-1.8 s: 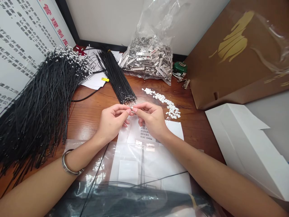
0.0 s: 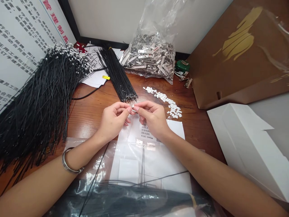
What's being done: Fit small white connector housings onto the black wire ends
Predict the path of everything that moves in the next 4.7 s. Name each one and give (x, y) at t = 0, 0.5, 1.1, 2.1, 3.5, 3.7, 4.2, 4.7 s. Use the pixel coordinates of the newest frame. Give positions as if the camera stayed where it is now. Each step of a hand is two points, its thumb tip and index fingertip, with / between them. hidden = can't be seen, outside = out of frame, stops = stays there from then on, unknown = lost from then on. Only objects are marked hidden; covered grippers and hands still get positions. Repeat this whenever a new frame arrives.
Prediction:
small white connector housing: (133, 107) (133, 106) (132, 106) (133, 107) (133, 109) (133, 109) (132, 110) (144, 95)
right hand: (133, 107)/(135, 108) (134, 107)/(134, 107) (133, 108)/(135, 109) (133, 108)/(135, 108) (132, 109)/(135, 110) (132, 109)/(135, 110) (132, 110)/(134, 111) (146, 95)/(147, 96)

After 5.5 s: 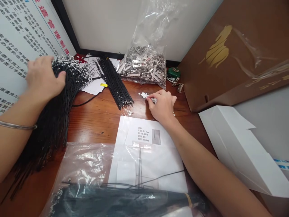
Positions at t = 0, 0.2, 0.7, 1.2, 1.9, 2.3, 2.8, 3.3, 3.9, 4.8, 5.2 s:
thin black wire: hidden hidden hidden (113, 96) (91, 81) (101, 114) (114, 155) (112, 156) (115, 157) (115, 159) (106, 160)
small white connector housing: (147, 97) (141, 97) (131, 107) (126, 116) (129, 112) (132, 107) (125, 118) (123, 120) (128, 110) stops
left hand: (74, 72)/(67, 77) (103, 96)/(102, 93) (118, 105)/(117, 107) (125, 122)/(122, 127) (102, 90)/(107, 95) unknown
right hand: (149, 98)/(148, 99) (143, 99)/(141, 100) (131, 108)/(132, 106) (128, 117)/(120, 113) (130, 115)/(127, 103) (132, 109)/(130, 108) (127, 117)/(124, 116) (122, 121)/(122, 124) (130, 112)/(130, 109) (129, 112)/(128, 111) (128, 114)/(128, 112)

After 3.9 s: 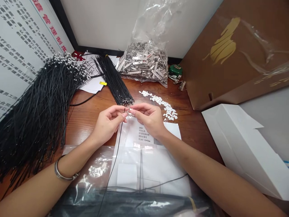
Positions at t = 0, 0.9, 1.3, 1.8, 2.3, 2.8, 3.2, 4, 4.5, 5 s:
thin black wire: (115, 159) (115, 162) (106, 162) (100, 163) (113, 162) (111, 162) (109, 163) stops
left hand: (129, 114)/(127, 111) (131, 115)/(130, 117) (129, 114)/(128, 115) (130, 114)/(127, 115) (129, 113)/(128, 115) (131, 116)/(129, 117) (130, 116)/(131, 116) (128, 115)/(128, 118) (128, 115)/(128, 119) (129, 115)/(130, 117)
right hand: (131, 111)/(130, 109) (129, 112)/(128, 111) (129, 113)/(129, 112) (127, 115)/(127, 114) (129, 113)/(130, 113) (131, 109)/(132, 109) (128, 111)/(127, 111) (129, 114)/(126, 113) stops

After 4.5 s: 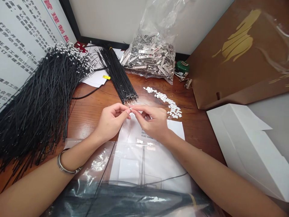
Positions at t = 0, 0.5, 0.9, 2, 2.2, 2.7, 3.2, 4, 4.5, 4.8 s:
thin black wire: (111, 156) (111, 155) (113, 156) (110, 156) (110, 156) (110, 155) (110, 154) (115, 150) (85, 130) (65, 102)
small white connector housing: (131, 108) (132, 109) (132, 107) (132, 110) (132, 110) (132, 110) (133, 108) (140, 99) (92, 69) (60, 48)
left hand: (132, 110)/(131, 114) (132, 110)/(133, 112) (133, 110)/(131, 110) (132, 111)/(132, 113) (132, 111)/(131, 113) (132, 111)/(132, 113) (132, 110)/(131, 112) (134, 113)/(135, 112) (86, 80)/(93, 74) (62, 56)/(63, 54)
right hand: (135, 110)/(129, 110) (133, 110)/(130, 110) (132, 107)/(132, 108) (133, 110)/(134, 111) (132, 110)/(133, 112) (132, 111)/(133, 112) (133, 108)/(135, 109) (143, 99)/(143, 99) (146, 89)/(145, 88) (144, 88)/(143, 90)

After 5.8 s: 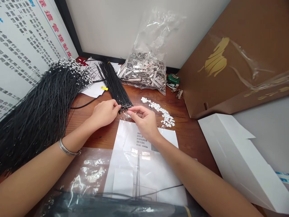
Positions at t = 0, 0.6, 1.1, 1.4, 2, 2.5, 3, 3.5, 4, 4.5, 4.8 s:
thin black wire: hidden (112, 92) (111, 96) (111, 97) (118, 123) (112, 96) (110, 154) (106, 168) (108, 163) (106, 162) (105, 163)
small white connector housing: (128, 111) (123, 112) (123, 115) (123, 117) (115, 130) (140, 104) (131, 107) (125, 113) (128, 111) (125, 115) (126, 116)
left hand: (121, 105)/(118, 111) (118, 109)/(120, 113) (122, 113)/(121, 119) (122, 114)/(122, 119) (118, 112)/(123, 103) (107, 98)/(107, 99) (104, 166)/(101, 158) (122, 126)/(123, 134) (130, 119)/(127, 125) stops
right hand: (128, 111)/(128, 112) (125, 113)/(123, 113) (123, 117)/(120, 107) (123, 117)/(119, 112) (120, 130)/(114, 133) (140, 104)/(138, 102) (132, 110)/(131, 107) (126, 114)/(125, 114) (129, 112)/(127, 111) (127, 118)/(124, 112) (127, 118)/(127, 115)

